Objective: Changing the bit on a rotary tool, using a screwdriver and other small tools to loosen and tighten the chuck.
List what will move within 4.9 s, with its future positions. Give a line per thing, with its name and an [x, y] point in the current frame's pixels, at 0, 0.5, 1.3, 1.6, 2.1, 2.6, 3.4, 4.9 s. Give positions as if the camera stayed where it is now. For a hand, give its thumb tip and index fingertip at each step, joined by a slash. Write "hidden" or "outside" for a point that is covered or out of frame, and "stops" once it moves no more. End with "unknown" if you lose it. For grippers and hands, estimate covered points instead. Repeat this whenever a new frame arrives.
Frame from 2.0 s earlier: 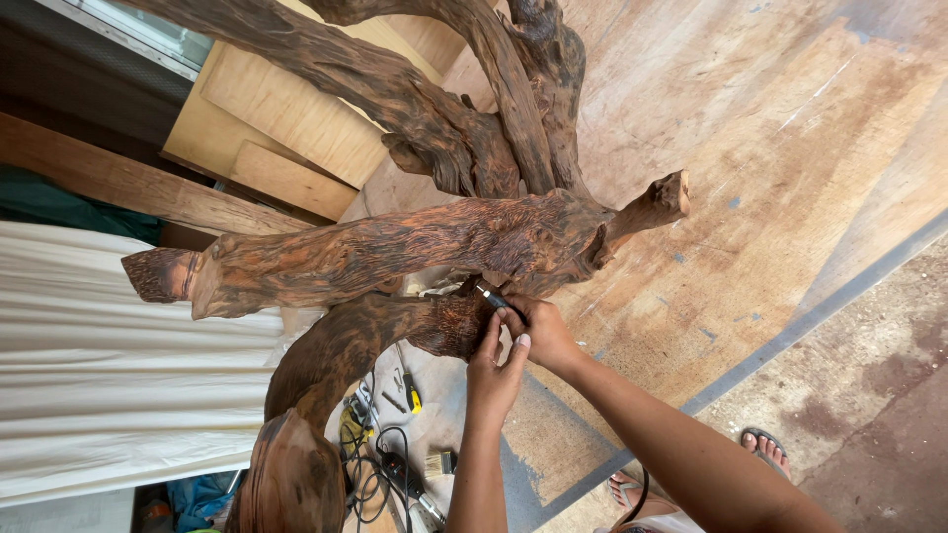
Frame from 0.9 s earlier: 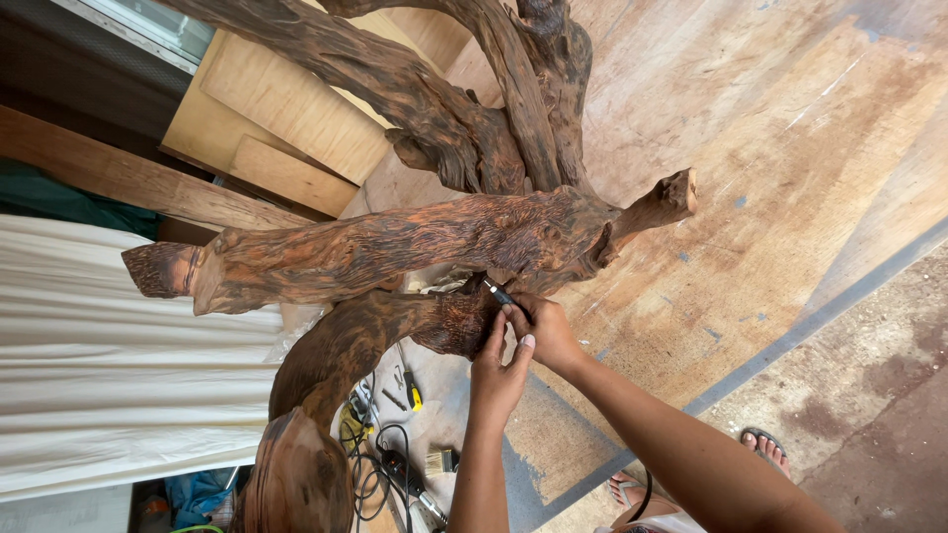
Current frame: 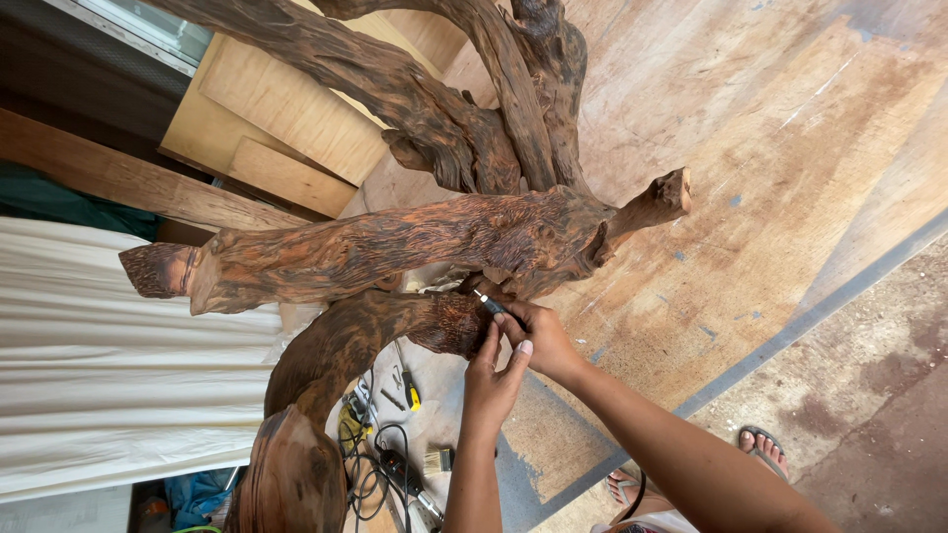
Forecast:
left hand: [528, 344]/[493, 322] [520, 351]/[487, 329] [514, 352]/[490, 329] [514, 353]/[490, 329] stops

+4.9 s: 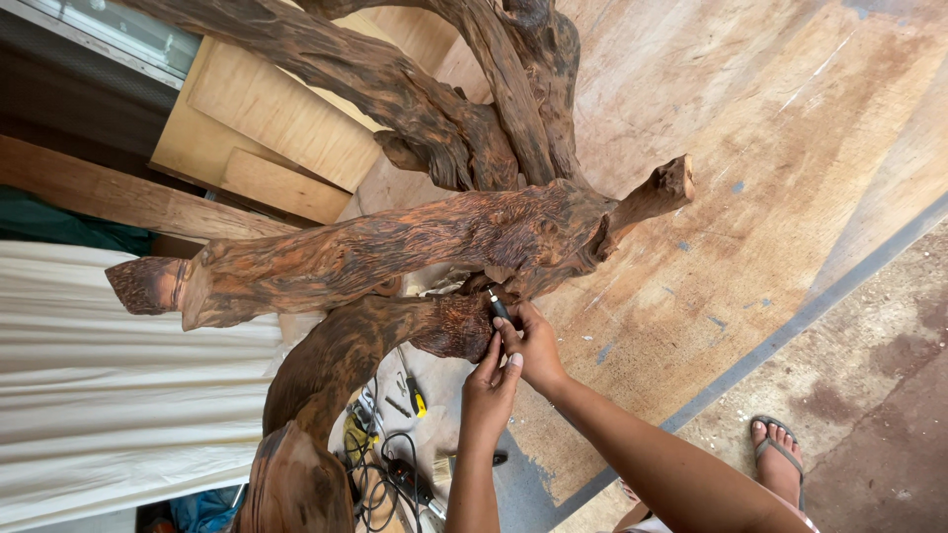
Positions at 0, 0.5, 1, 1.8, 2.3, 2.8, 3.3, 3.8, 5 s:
black rotary tool handpiece: [499, 311] [502, 310] [504, 317] [502, 317] [503, 315] [524, 323] [545, 322] [539, 318] [533, 318]
left hand: [518, 358]/[500, 333] [518, 359]/[502, 332] [522, 366]/[502, 334] [527, 370]/[505, 335] [526, 368]/[504, 333] [527, 364]/[545, 354] [574, 380]/[589, 363] [542, 376]/[558, 379] [527, 371]/[536, 372]
right hand: [498, 320]/[503, 323] [499, 318]/[505, 321] [502, 322]/[505, 324] [502, 323]/[501, 326] [503, 321]/[508, 325] [526, 331]/[529, 329] [551, 331]/[550, 327] [537, 321]/[535, 318] [525, 319]/[516, 315]

